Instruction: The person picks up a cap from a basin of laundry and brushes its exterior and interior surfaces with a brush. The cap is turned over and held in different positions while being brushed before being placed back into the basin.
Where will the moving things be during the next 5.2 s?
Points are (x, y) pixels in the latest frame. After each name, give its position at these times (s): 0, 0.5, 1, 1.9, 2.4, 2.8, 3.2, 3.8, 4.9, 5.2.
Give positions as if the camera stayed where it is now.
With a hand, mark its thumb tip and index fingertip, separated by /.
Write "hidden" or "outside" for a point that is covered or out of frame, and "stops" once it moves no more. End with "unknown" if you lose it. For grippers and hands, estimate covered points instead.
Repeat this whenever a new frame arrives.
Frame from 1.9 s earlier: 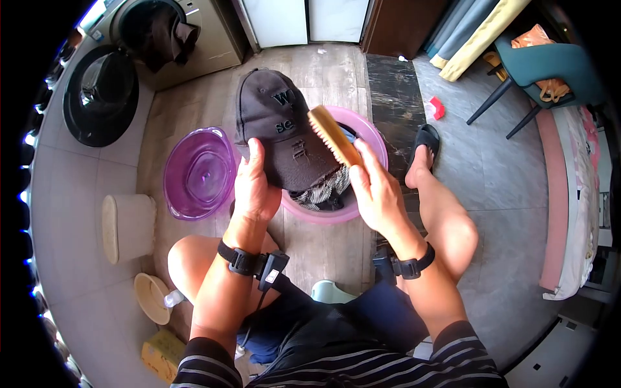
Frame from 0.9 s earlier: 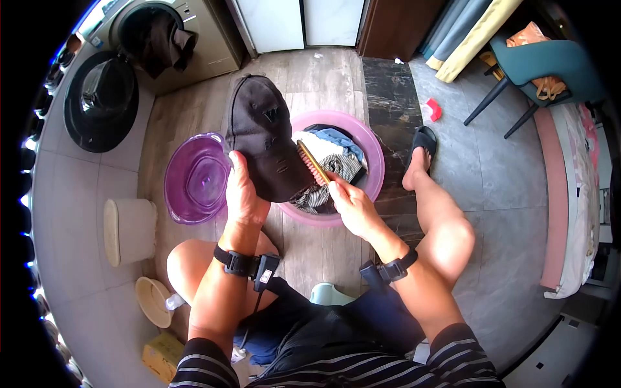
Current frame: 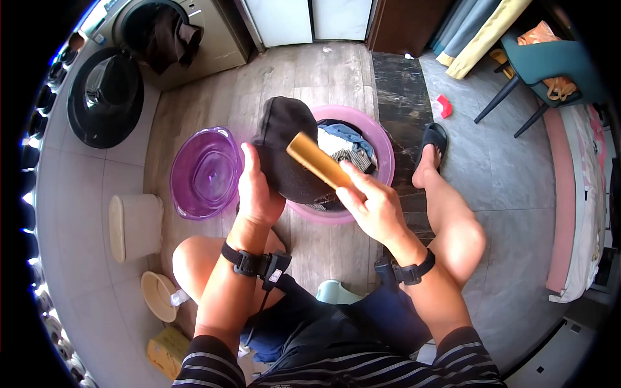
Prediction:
dark baseball cap: (289, 147) (294, 161) (299, 152) (329, 176) (331, 163) (327, 164) (319, 164) (321, 168) (304, 176) (315, 176)
wooden scrub brush: (320, 163) (310, 171) (295, 169) (382, 136) (392, 131) (390, 132) (382, 133) (385, 132) (334, 139) (336, 136)
left hand: (243, 143)/(281, 138) (242, 145)/(286, 143) (235, 150)/(285, 143) (292, 169)/(317, 158) (314, 204)/(316, 151) (277, 176)/(303, 153) (280, 171)/(299, 144) (287, 177)/(312, 143) (266, 145)/(306, 137) (271, 144)/(313, 136)
right hand: (344, 189)/(347, 160) (334, 196)/(333, 165) (321, 198)/(323, 166) (370, 156)/(365, 157) (371, 162)/(371, 146) (367, 167)/(368, 146) (360, 171)/(363, 149) (359, 172)/(362, 145) (349, 179)/(359, 146) (350, 173)/(355, 146)

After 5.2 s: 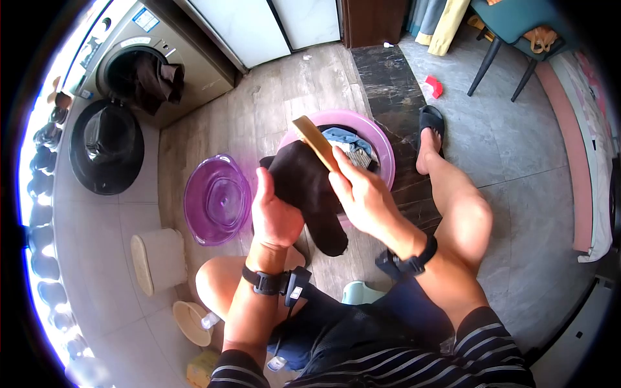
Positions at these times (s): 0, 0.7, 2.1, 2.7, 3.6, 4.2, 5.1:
dark baseball cap: (305, 187) (301, 189) (322, 197) (314, 189) (288, 183) (312, 197) (316, 175)
wooden scrub brush: (317, 145) (307, 151) (328, 145) (307, 146) (345, 137) (335, 155) (342, 134)
left hand: (257, 167)/(296, 150) (258, 166)/(298, 152) (327, 199)/(330, 171) (287, 173)/(314, 158) (242, 169)/(264, 152) (266, 170)/(285, 184) (310, 170)/(326, 175)
right hand: (338, 177)/(339, 150) (329, 179)/(328, 149) (335, 192)/(331, 158) (335, 180)/(332, 146) (341, 161)/(351, 141) (322, 182)/(322, 172) (335, 179)/(341, 147)

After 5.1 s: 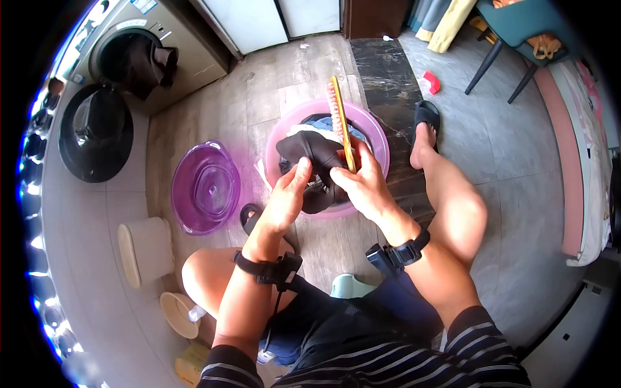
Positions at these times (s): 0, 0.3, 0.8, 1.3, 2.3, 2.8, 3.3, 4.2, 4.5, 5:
dark baseball cap: (312, 163) (297, 172) (307, 166) (298, 171) (331, 203) (329, 180) (319, 176) (302, 188) (284, 171) (288, 175)
wooden scrub brush: (341, 122) (314, 148) (297, 158) (319, 140) (327, 142) (358, 108) (350, 110) (284, 150) (313, 148) (305, 152)
left hand: (307, 158)/(322, 164) (281, 161)/(294, 146) (260, 157)/(288, 145) (291, 191)/(296, 157) (320, 240)/(339, 220) (299, 179)/(311, 170) (284, 167)/(316, 158) (265, 158)/(285, 140) (243, 156)/(262, 141) (243, 158)/(260, 147)
right hand: (331, 169)/(339, 135) (316, 195)/(321, 156) (323, 190)/(322, 158) (347, 169)/(344, 143) (339, 168)/(338, 164) (356, 151)/(359, 136) (347, 155)/(351, 135) (315, 180)/(310, 150) (331, 175)/(329, 149) (325, 179)/(323, 155)

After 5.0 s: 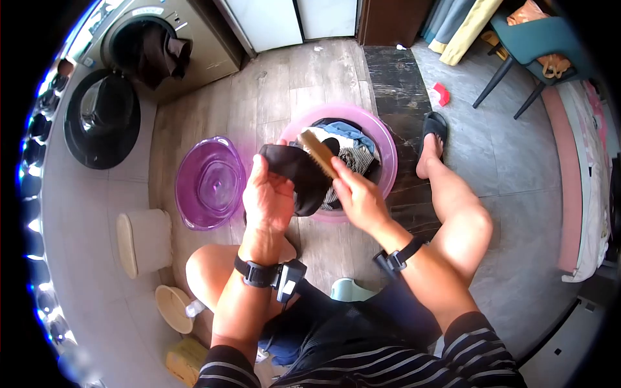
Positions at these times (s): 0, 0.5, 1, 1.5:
dark baseball cap: (301, 177) (316, 179) (324, 194) (314, 171)
wooden scrub brush: (320, 155) (328, 129) (333, 127) (372, 171)
left hand: (257, 156)/(275, 147) (284, 157)/(306, 143) (301, 169)/(321, 170) (259, 163)/(294, 156)
right hand: (338, 183)/(337, 159) (332, 176)/(326, 142) (339, 158)/(345, 137) (383, 180)/(382, 176)

